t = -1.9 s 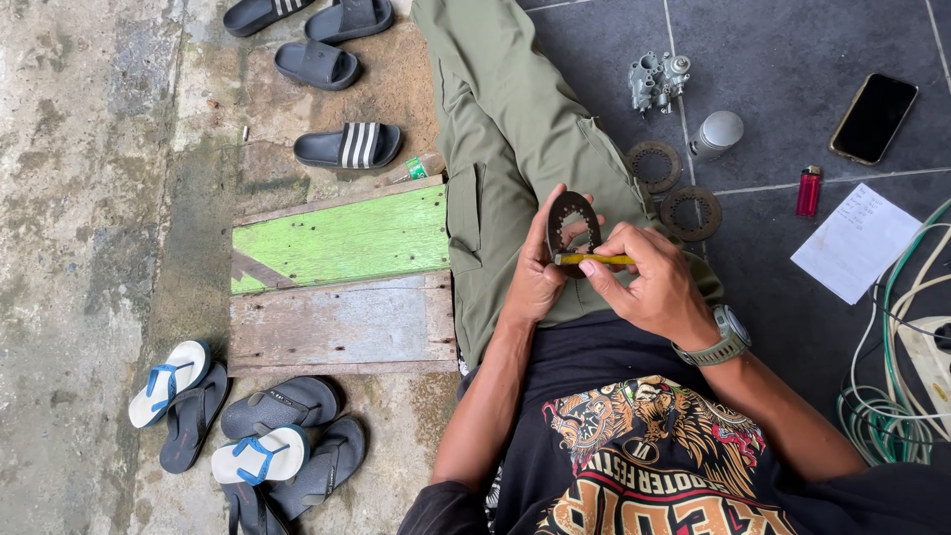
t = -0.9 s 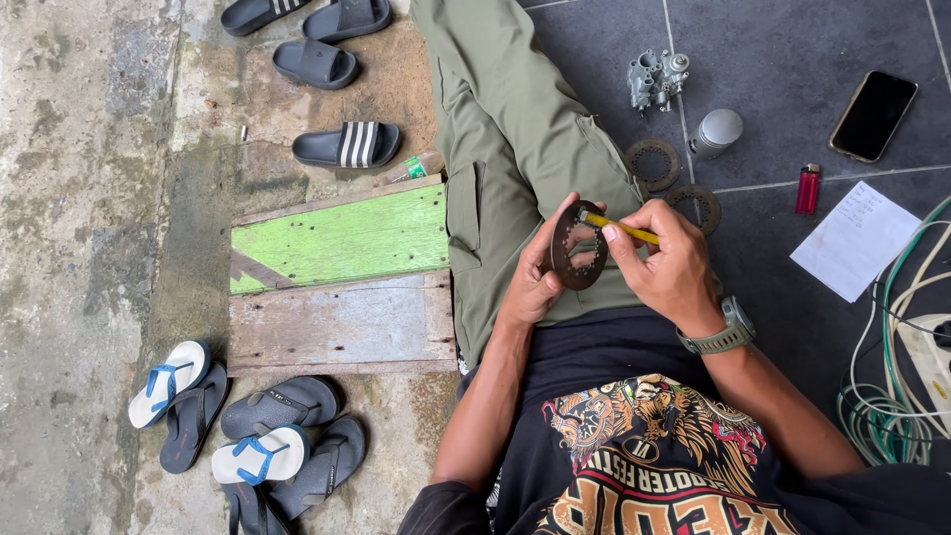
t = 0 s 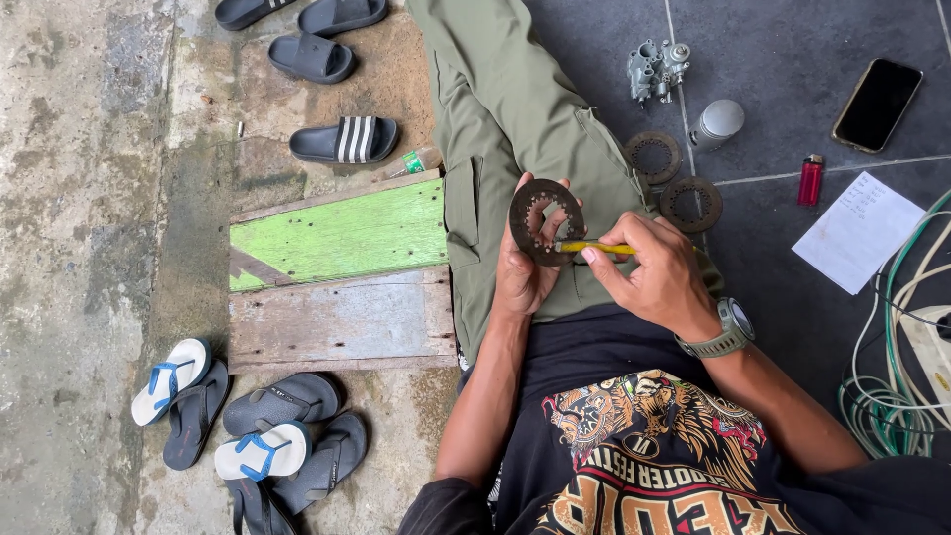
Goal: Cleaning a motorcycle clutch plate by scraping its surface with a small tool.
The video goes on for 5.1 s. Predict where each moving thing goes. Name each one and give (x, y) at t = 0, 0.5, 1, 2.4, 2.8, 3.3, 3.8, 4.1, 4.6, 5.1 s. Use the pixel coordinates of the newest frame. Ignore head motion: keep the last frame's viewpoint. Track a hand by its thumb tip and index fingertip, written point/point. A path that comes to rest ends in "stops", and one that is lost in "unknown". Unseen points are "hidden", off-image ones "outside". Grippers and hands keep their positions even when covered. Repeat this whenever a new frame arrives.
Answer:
brown toothed clutch plate: (545, 221) (577, 232) (587, 243) (586, 245) (582, 242) (576, 237) (580, 239) stops
yellow utility knife: (596, 248) (593, 253) (620, 221) (617, 222) (615, 222) (622, 217) (608, 228) (619, 218) (609, 229) (603, 230)
left hand: (514, 260)/(528, 177) (551, 277)/(564, 185) (559, 286)/(580, 190) (547, 264)/(583, 195) (532, 259)/(574, 196) (521, 247)/(573, 195) (526, 240)/(577, 198) (523, 240)/(576, 208) (530, 236)/(588, 206) (527, 230)/(598, 219)
right hand: (588, 248)/(602, 244) (583, 254)/(598, 248) (604, 221)/(618, 218) (612, 223)/(621, 218) (615, 227)/(614, 219) (615, 224)/(614, 214) (606, 233)/(599, 226) (617, 225)/(613, 216) (607, 235)/(599, 227) (600, 236)/(596, 230)

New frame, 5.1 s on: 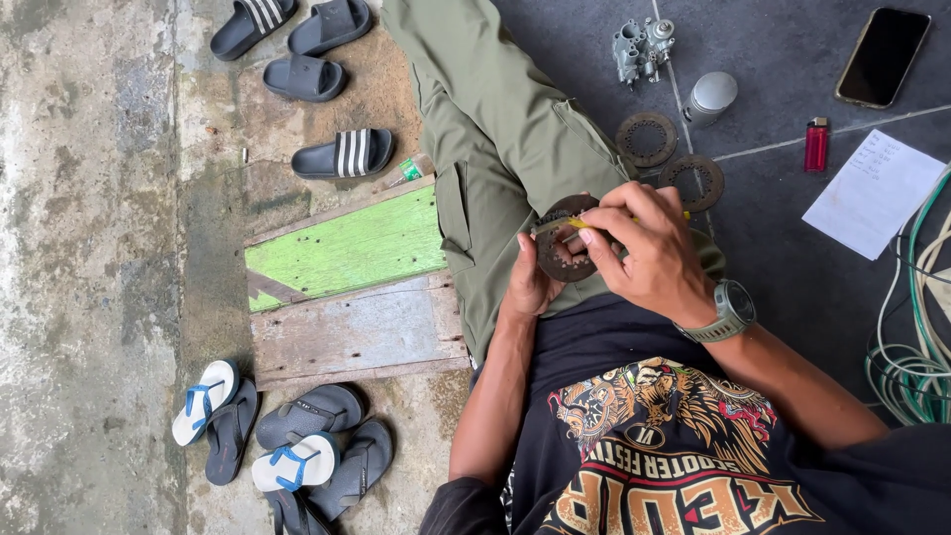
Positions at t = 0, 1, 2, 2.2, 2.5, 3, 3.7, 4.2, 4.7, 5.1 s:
yellow utility knife: (585, 223) (601, 206) (592, 220) (598, 211) (591, 218) (604, 207) stops
right hand: (583, 229)/(578, 223) (605, 212)/(601, 205) (589, 225)/(584, 219) (600, 216)/(595, 210) (591, 226)/(586, 220) (606, 212)/(603, 206) (598, 219)/(593, 214) stops

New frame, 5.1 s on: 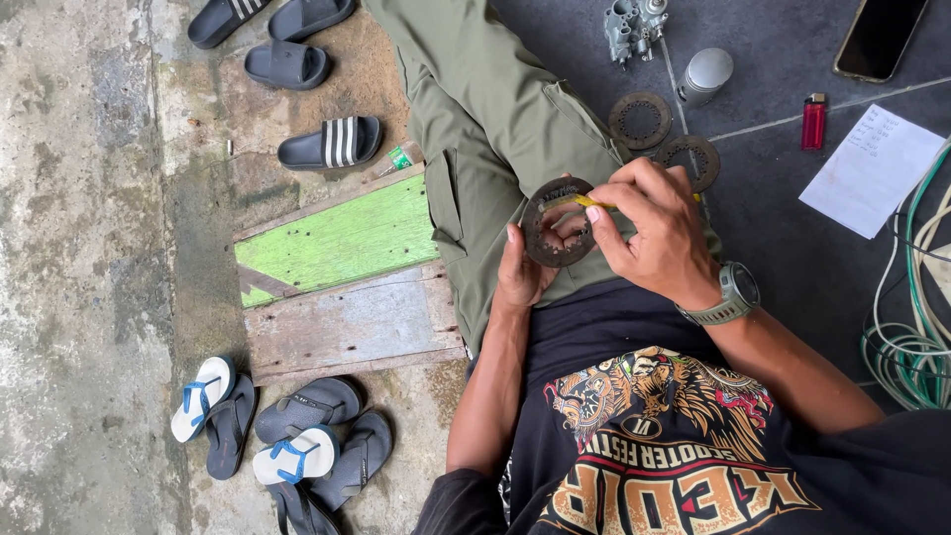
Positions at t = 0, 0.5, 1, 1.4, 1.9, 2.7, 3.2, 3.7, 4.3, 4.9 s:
left hand: (498, 223)/(576, 189) (511, 225)/(570, 192) (501, 225)/(560, 194) (498, 226)/(555, 190) (513, 225)/(564, 191) (516, 225)/(558, 190) (491, 220)/(563, 187) stops

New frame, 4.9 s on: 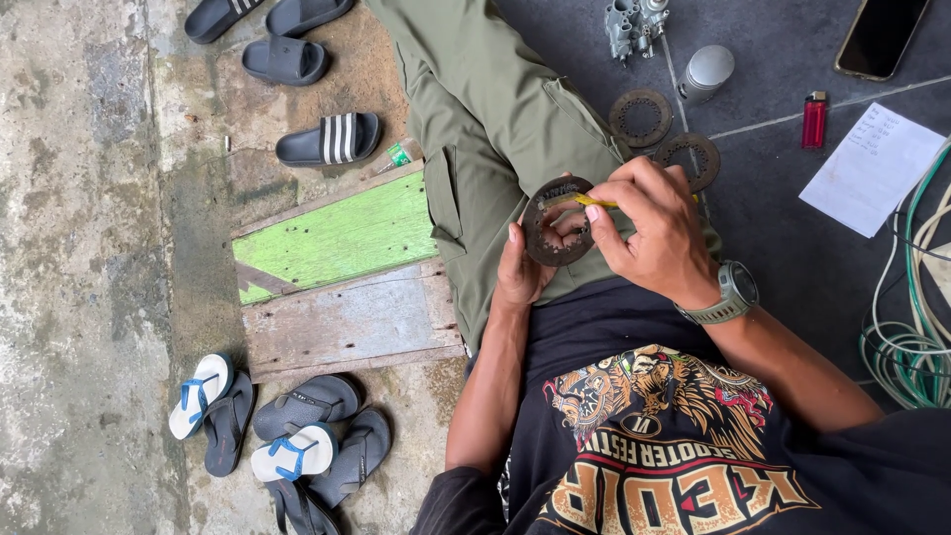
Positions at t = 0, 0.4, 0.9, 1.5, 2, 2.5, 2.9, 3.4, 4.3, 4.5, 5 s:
brown toothed clutch plate: (560, 220) (559, 221) (552, 219) (559, 220) (550, 219) (551, 220) (550, 219) (542, 218) (546, 217) (538, 218) (536, 216)
left hand: (511, 222)/(566, 187) (505, 225)/(564, 193) (488, 218)/(566, 188) (510, 227)/(563, 190) (489, 229)/(549, 198) (493, 226)/(556, 194) (492, 225)/(558, 195) (480, 225)/(543, 189) (488, 226)/(547, 193) (482, 226)/(543, 192) (479, 224)/(538, 187)

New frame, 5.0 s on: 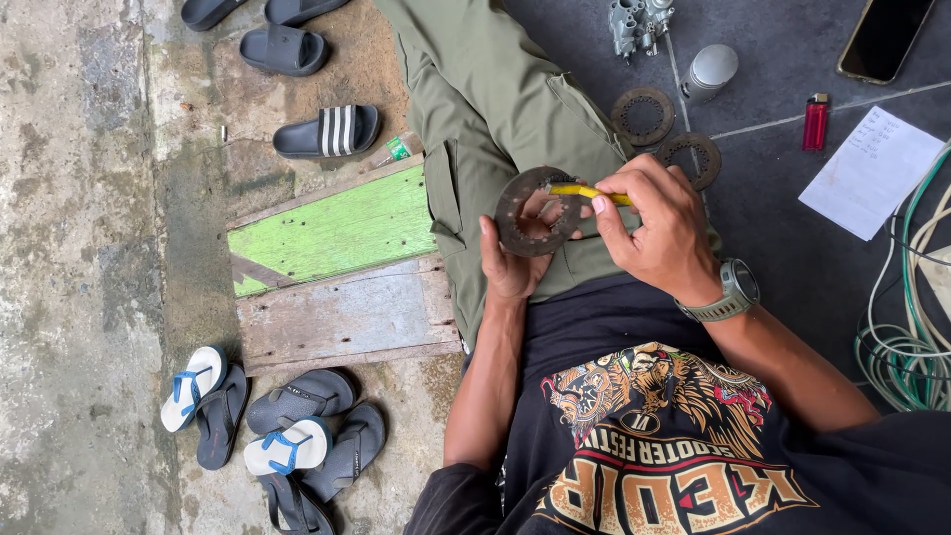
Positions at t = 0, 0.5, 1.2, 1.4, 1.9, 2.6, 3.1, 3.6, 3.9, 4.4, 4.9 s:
yellow utility knife: (593, 193) (592, 193) (588, 195) (587, 195) (591, 213) (568, 185) (556, 179) stops
left hand: (480, 219)/(542, 182) (477, 222)/(540, 185) (484, 216)/(551, 182) (480, 215)/(544, 180) (492, 227)/(560, 195) (486, 204)/(555, 170) (464, 205)/(532, 161) (471, 207)/(544, 167) (471, 208)/(539, 169) (465, 208)/(532, 177) (462, 207)/(528, 177)
right hand: (599, 197)/(597, 187) (598, 197)/(596, 190) (597, 199)/(592, 192) (596, 199)/(593, 193) (592, 222)/(590, 206) (601, 208)/(565, 187) (601, 208)/(558, 177) stops

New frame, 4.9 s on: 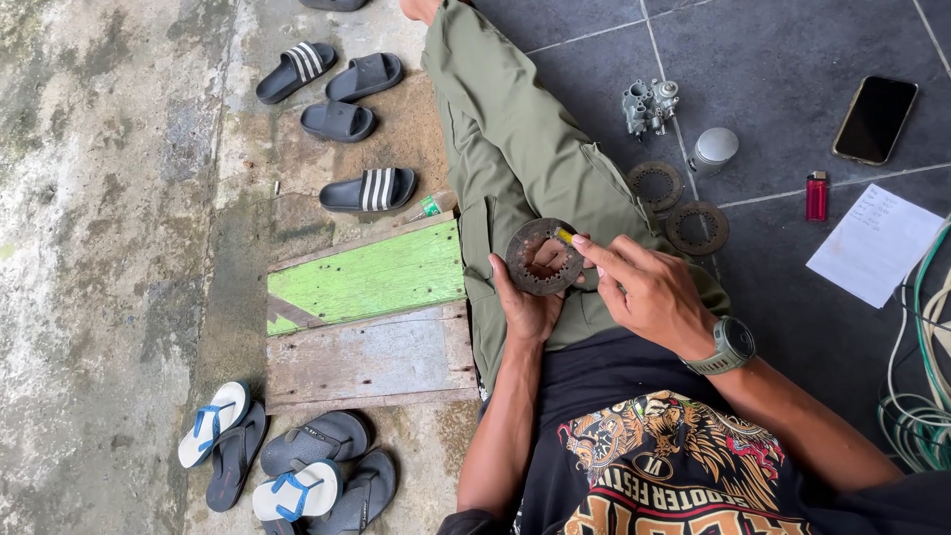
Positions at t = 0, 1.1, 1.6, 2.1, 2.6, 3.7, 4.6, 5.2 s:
yellow utility knife: (569, 238) (575, 237) (591, 236) (586, 235) stops
left hand: (488, 258)/(547, 234) (491, 259)/(553, 229) (508, 253)/(570, 231) (500, 250)/(564, 227) (504, 252)/(564, 227) (502, 253)/(559, 230) (496, 255)/(550, 229) (504, 255)/(562, 226)
right hand: (611, 266)/(574, 238) (618, 266)/(583, 240) (632, 268)/(596, 237) (625, 265)/(590, 236) stops

